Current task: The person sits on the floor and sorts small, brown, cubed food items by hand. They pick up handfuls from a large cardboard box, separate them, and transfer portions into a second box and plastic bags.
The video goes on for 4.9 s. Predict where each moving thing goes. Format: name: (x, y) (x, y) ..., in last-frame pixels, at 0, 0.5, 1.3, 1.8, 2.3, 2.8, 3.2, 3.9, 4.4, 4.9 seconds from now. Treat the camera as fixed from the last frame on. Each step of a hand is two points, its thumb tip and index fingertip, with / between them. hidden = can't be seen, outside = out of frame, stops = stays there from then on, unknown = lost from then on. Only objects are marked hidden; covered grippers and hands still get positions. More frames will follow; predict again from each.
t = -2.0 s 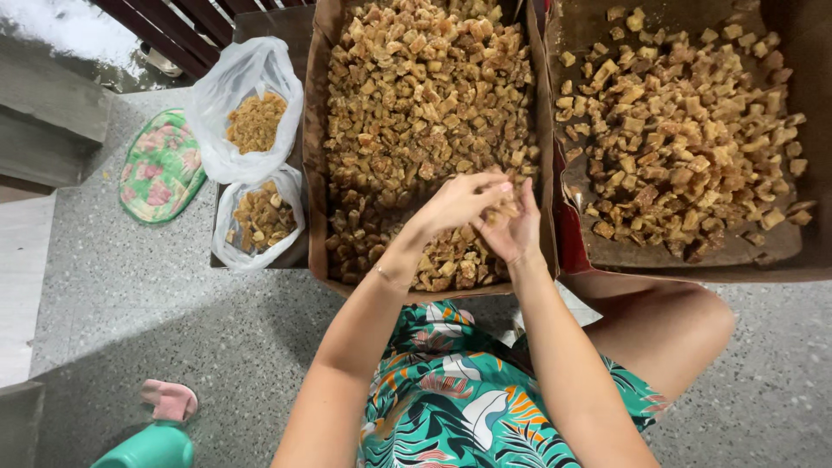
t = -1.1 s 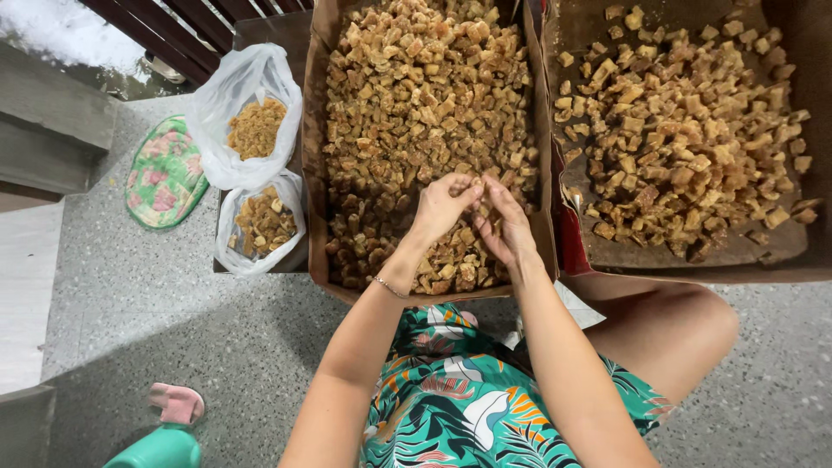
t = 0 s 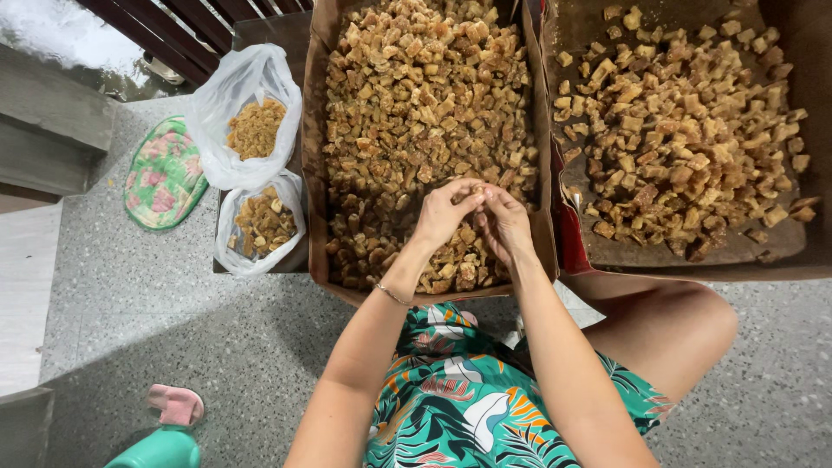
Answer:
handful of brown food cubes: (482, 211) (485, 201) (488, 215) (494, 212) (505, 208) (508, 207) (506, 205) (506, 203) (510, 210) (483, 211)
single brown food cube: hidden hidden hidden hidden hidden hidden (478, 187) (433, 194) hidden hidden
left hand: (480, 196)/(479, 181) (488, 199)/(477, 179) (479, 193)/(483, 186) (476, 188)/(479, 186) (492, 183)/(494, 179) (482, 213)/(487, 201) (476, 189)/(475, 180) (429, 207)/(430, 192) (242, 202)/(239, 197) (458, 173)/(466, 158)
right hand: (491, 190)/(480, 187) (496, 188)/(484, 189) (496, 191)/(485, 205) (505, 187)/(492, 186) (527, 184)/(497, 166) (532, 185)/(501, 164) (531, 183)/(498, 164) (527, 184)/(500, 165) (528, 187)/(506, 174) (509, 188)/(483, 183)

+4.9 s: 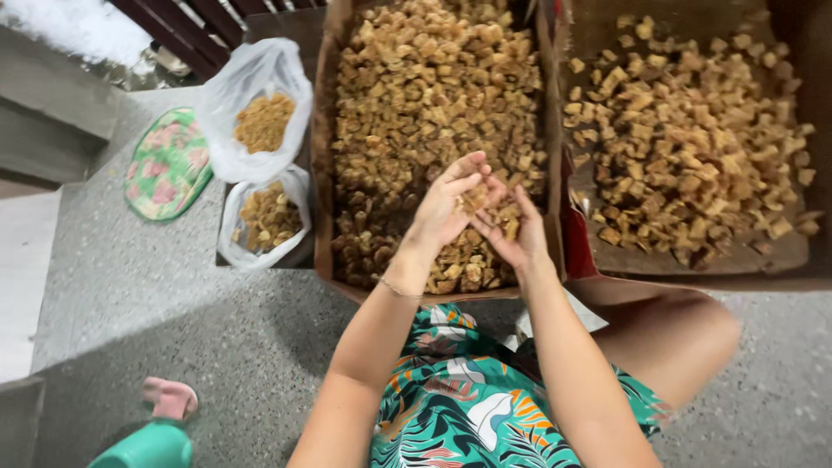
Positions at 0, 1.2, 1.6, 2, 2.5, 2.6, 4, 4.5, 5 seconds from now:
handful of brown food cubes: (494, 208) (517, 202) (516, 201) (520, 202) (520, 202) (519, 202) (502, 215) (505, 208) (581, 197)
left hand: (472, 170)/(480, 154) (485, 211)/(492, 192) (492, 202)/(499, 190) (511, 204)/(511, 190) (501, 203)/(506, 179) (499, 203)/(508, 174) (491, 192)/(492, 174) (485, 182)/(491, 172) (482, 228)/(476, 190)
right hand: (521, 186)/(494, 181) (540, 185)/(523, 171) (537, 184)/(519, 170) (532, 185)/(516, 175) (539, 184)/(522, 170) (540, 185)/(522, 171) (504, 189)/(494, 188) (519, 186)/(501, 182) (600, 168)/(594, 170)

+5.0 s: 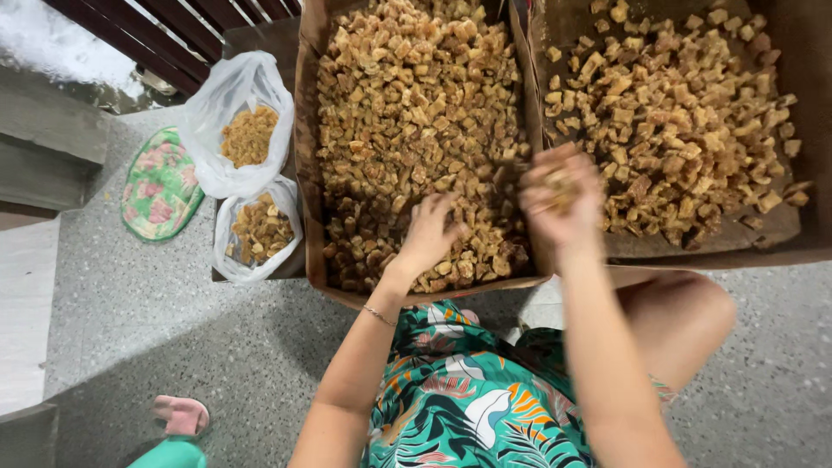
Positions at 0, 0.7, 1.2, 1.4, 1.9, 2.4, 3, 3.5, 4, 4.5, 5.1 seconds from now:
handful of brown food cubes: hidden hidden (474, 198) (489, 211) (490, 206) (484, 203) (486, 211) (498, 205) (504, 207) (494, 212) (493, 213)
left hand: (466, 228)/(456, 190) (472, 258)/(472, 214) (467, 193)/(470, 176) (475, 184)/(483, 171) (474, 186)/(479, 169) (441, 181)/(452, 162) (470, 186)/(484, 169) (449, 193)/(450, 159) (449, 231)/(450, 219) (488, 179)/(473, 189) (495, 174)/(487, 187)
right hand: (576, 159)/(569, 162) (571, 135)/(559, 142) (512, 179)/(486, 175) (520, 177)/(481, 171) (525, 176)/(484, 170) (527, 176)/(486, 167) (510, 182)/(481, 179) (520, 181)/(494, 175) (524, 181)/(509, 172) (525, 177)/(484, 172) (523, 178)/(483, 174)

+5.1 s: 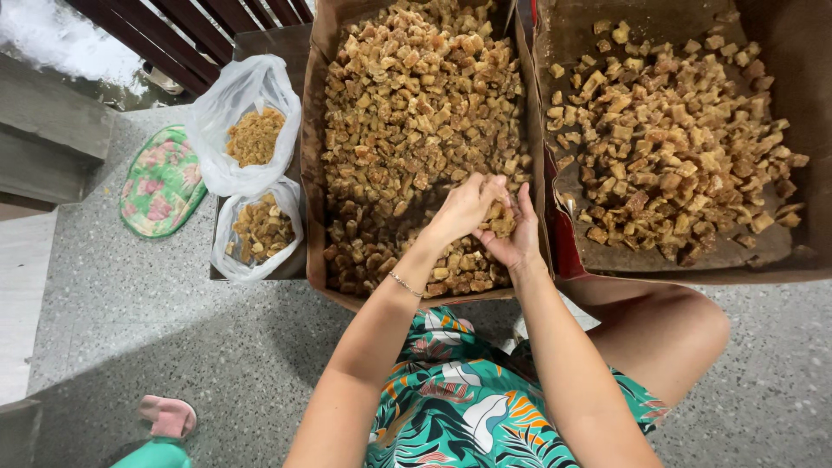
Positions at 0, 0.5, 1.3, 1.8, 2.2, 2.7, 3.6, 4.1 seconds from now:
left hand: (502, 178)/(493, 191) (473, 177)/(480, 192) (500, 186)/(507, 180) (511, 212)/(506, 175) (494, 190)/(495, 182) (462, 192)/(471, 168) (480, 190)/(489, 167) (458, 220)/(445, 190)
right hand: (528, 184)/(490, 178) (530, 184)/(492, 174) (524, 183)/(485, 179) (525, 183)/(490, 181) (530, 183)/(495, 175) (524, 185)/(502, 178) (504, 191)/(480, 187) (532, 182)/(508, 190)

